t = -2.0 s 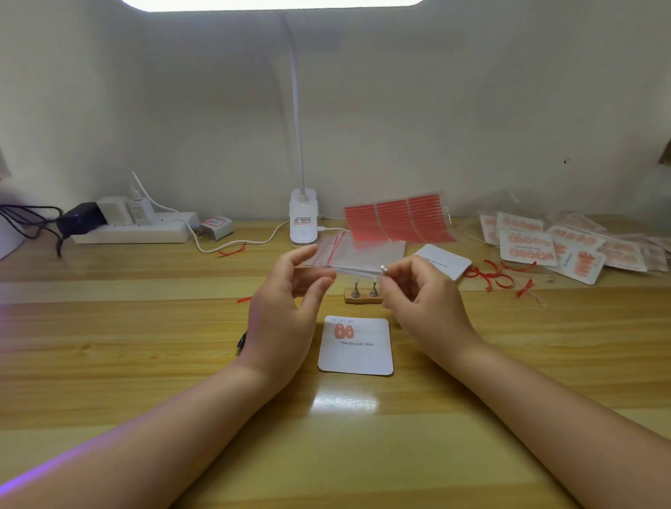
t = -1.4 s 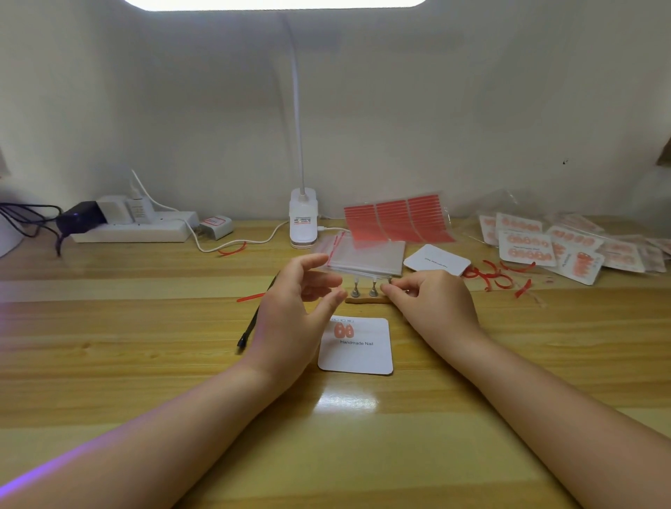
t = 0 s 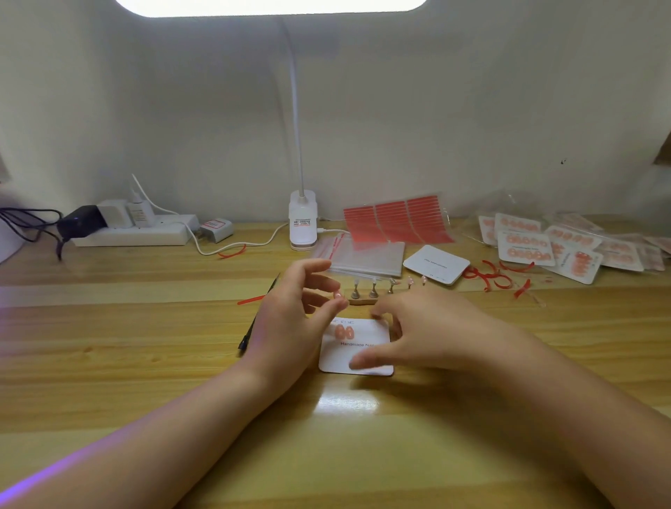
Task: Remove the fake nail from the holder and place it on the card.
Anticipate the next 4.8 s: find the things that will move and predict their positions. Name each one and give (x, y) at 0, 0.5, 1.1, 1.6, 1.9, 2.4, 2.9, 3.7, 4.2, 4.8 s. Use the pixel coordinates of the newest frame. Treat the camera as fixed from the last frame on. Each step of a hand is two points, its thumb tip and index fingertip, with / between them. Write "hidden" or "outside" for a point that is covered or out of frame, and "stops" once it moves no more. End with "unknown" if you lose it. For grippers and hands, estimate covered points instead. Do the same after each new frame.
white nail display card: (356, 346) (357, 343) (356, 262) (356, 263) (357, 262) (346, 270) (341, 271) (359, 266) (392, 260) (379, 281)
pink fake nail: (340, 296) (331, 300) (326, 254) (327, 253) (327, 241) (338, 243) (344, 245) (348, 249) (303, 330) hidden
left hand: (347, 300)/(336, 261) (337, 299)/(327, 262) (335, 253)/(306, 213) (333, 258)/(307, 219) (324, 238)/(306, 206) (340, 245)/(311, 192) (346, 250)/(314, 186) (328, 245)/(302, 204) (321, 312)/(319, 271) (318, 311)/(316, 297)
right hand: (350, 360)/(378, 329) (357, 374)/(371, 316) (352, 310)/(374, 229) (366, 264)/(356, 236) (366, 262)/(359, 238) (359, 270)/(343, 244) (352, 267)/(331, 243) (367, 264)/(355, 240) (400, 259)/(387, 243) (386, 277)/(372, 262)

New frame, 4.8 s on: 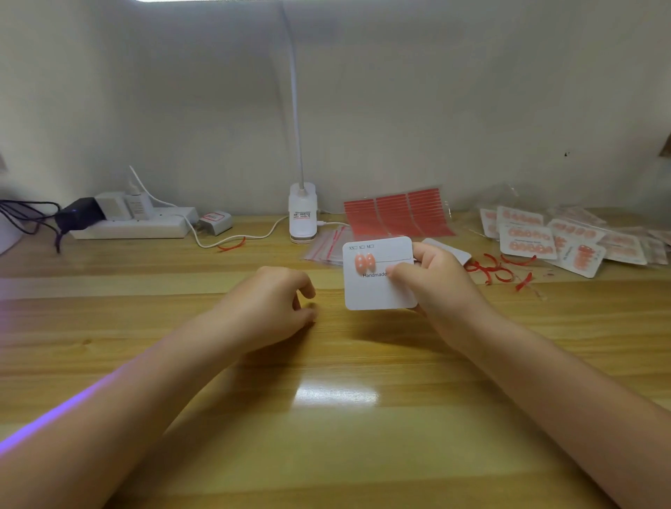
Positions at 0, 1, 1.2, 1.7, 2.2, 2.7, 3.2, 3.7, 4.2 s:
white nail display card: (380, 274) (371, 296) (371, 297) (372, 298) (362, 271) (342, 258) (343, 256) (352, 246) (345, 256)
pink fake nail: hidden (318, 312) (316, 300) (311, 266) (304, 224) (331, 213) (347, 233) (356, 225) (350, 232)
left hand: (318, 304)/(315, 289) (319, 304)/(313, 308) (324, 302)/(304, 311) (319, 305)/(328, 298) (298, 226)/(303, 223) (326, 214)/(330, 203) (341, 233)/(339, 227) (317, 211)/(318, 181) (336, 229)/(335, 222)
right hand: (386, 269)/(372, 255) (379, 291)/(361, 278) (379, 292)/(362, 279) (381, 294)/(364, 279) (365, 268)/(359, 250) (347, 249)/(337, 232) (346, 246)/(332, 224) (358, 235)/(355, 225) (354, 241)/(337, 229)

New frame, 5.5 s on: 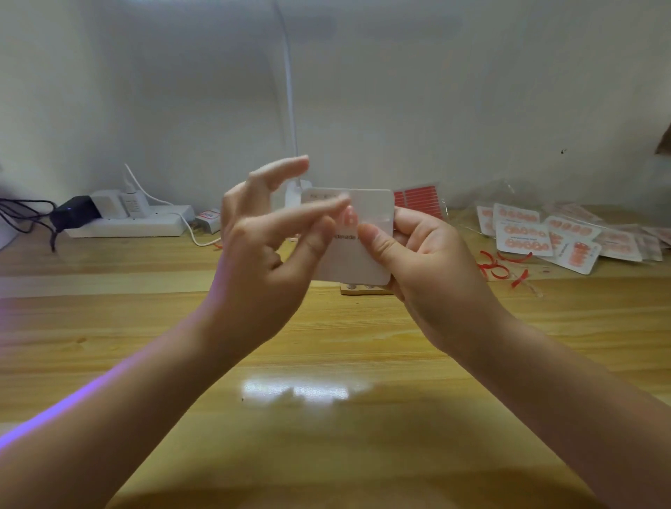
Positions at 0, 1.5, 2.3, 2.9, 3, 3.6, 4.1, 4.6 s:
white nail display card: (347, 236) (354, 288) (353, 333) stops
small metal nail peg: hidden hidden (405, 280) (402, 276) (402, 276) (400, 270) (357, 285) (348, 293)
pink fake nail: (350, 216) (354, 274) (350, 316) stops
pink fake nail: hidden hidden (407, 275) (404, 271) (404, 271) (400, 264) (355, 279) (345, 286)
left hand: (330, 221)/(341, 186) (334, 267)/(331, 243) (344, 310)/(350, 301) (362, 319)/(369, 322) (360, 319)/(371, 316) (350, 320)/(340, 322) (338, 286)/(330, 261) (354, 295)/(347, 273)
right hand: (358, 230)/(349, 217) (368, 247)/(372, 292) (403, 273)/(415, 286) (395, 269)/(402, 277) (396, 268)/(402, 278) (398, 271)/(399, 276) (358, 286)/(353, 283) (352, 295)/(346, 292)

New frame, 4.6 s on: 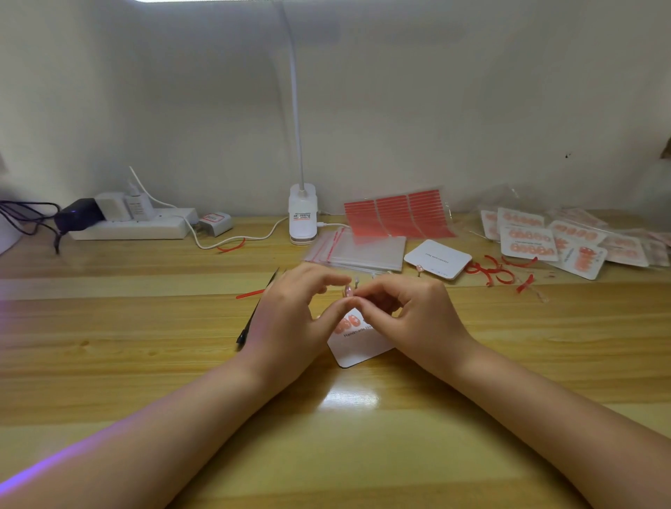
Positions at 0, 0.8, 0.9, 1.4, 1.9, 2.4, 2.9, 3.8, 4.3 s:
white nail display card: (360, 336) (360, 336) (360, 336) (360, 336) (360, 336) (352, 332) (341, 306) (330, 255) (327, 257)
small metal nail peg: (352, 297) (391, 264) (407, 256) (405, 278) (405, 277) (405, 277) hidden hidden hidden
pink fake nail: (354, 320) (354, 320) (354, 320) (354, 320) (354, 320) (349, 319) (345, 297) (333, 236) hidden
pink fake nail: (349, 291) (332, 273) (332, 273) (338, 280) (337, 287) (339, 289) (341, 290) (325, 212) (341, 232)
left hand: (359, 299)/(351, 277) (328, 275)/(337, 272) (329, 276)/(337, 272) (336, 284)/(341, 273) (339, 290)/(340, 283) (346, 311)/(344, 313) (336, 294)/(333, 289) (322, 215)/(323, 198) (334, 233)/(330, 228)
right hand: (356, 300)/(351, 296) (386, 269)/(388, 274) (402, 259)/(408, 272) (395, 276)/(401, 290) (359, 331)/(369, 306) (347, 345)/(360, 294) (370, 306)/(369, 300) (351, 253)/(349, 262) (350, 251)/(343, 264)

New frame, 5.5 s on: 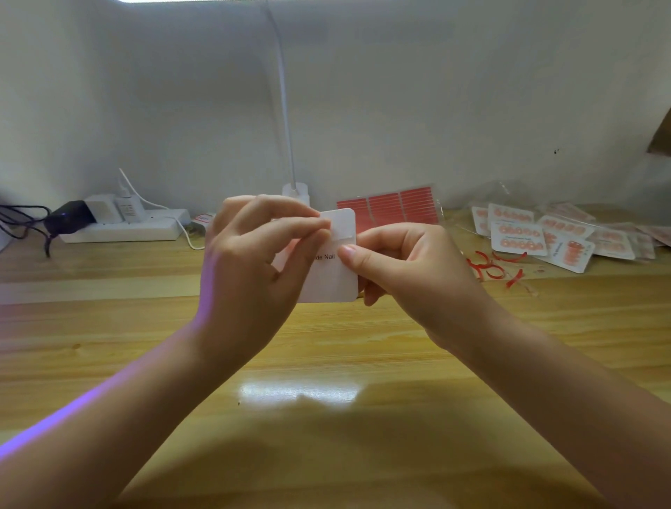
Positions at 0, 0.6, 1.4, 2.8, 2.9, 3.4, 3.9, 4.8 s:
white nail display card: (318, 257) (318, 256) (329, 249) (337, 298) (337, 319) (341, 336) stops
small metal nail peg: (410, 273) (410, 273) (410, 273) (410, 273) (410, 273) (410, 273) (410, 275) (345, 296)
pink fake nail: hidden hidden (332, 231) (339, 284) (342, 305) hidden hidden (344, 324)
pink fake nail: (328, 228) (334, 233) (347, 231) (351, 282) (353, 306) (355, 324) stops
pink fake nail: (411, 266) (411, 266) (411, 266) (411, 266) (411, 266) (411, 266) (409, 268) (342, 290)
left hand: (318, 226)/(318, 221) (325, 233)/(326, 223) (309, 223)/(298, 193) (320, 275)/(322, 256) (322, 289)/(332, 276) (349, 311)/(351, 285) (354, 318)/(353, 280) (345, 300)/(343, 282)
right hand: (343, 253)/(337, 261) (340, 250)/(335, 261) (359, 245)/(351, 256) (354, 263)/(362, 268) (373, 249)/(376, 248) (417, 267)/(424, 271) (408, 272)/(405, 277) (351, 298)/(346, 293)

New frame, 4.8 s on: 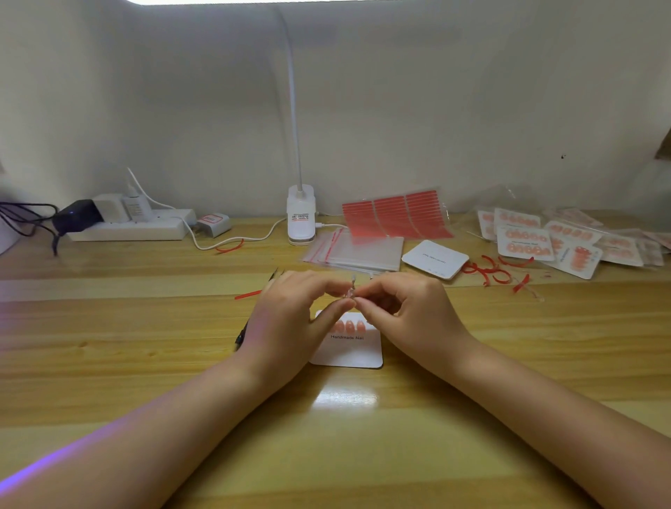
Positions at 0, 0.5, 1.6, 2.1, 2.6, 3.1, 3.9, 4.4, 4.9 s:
white nail display card: (347, 339) (347, 339) (347, 339) (347, 337) (349, 310) (346, 264) (332, 270) (323, 267) (326, 266)
small metal nail peg: (352, 298) (354, 300) (418, 280) (418, 280) hidden hidden hidden hidden hidden
pink fake nail: (350, 327) (350, 327) (350, 327) (351, 325) (350, 297) (345, 247) hidden hidden hidden
pink fake nail: (361, 327) (361, 327) (361, 327) (362, 326) (360, 296) (358, 244) hidden hidden hidden
pink fake nail: (349, 293) (348, 291) (334, 281) (334, 282) (333, 283) (324, 234) (340, 226) (343, 246) (345, 249)
left hand: (351, 302)/(350, 285) (347, 290)/(356, 289) (338, 288)/(340, 278) (346, 310)/(343, 301) (336, 288)/(335, 276) (326, 243)/(322, 220) (336, 233)/(336, 217) (334, 246)/(328, 239) (333, 246)/(327, 240)
right hand: (358, 301)/(352, 295) (355, 302)/(355, 299) (419, 274)/(424, 266) (346, 362)/(363, 318) (351, 352)/(351, 267) (366, 248)/(354, 268) (360, 250)/(342, 277) (345, 261)/(326, 279) (349, 257)/(325, 274)

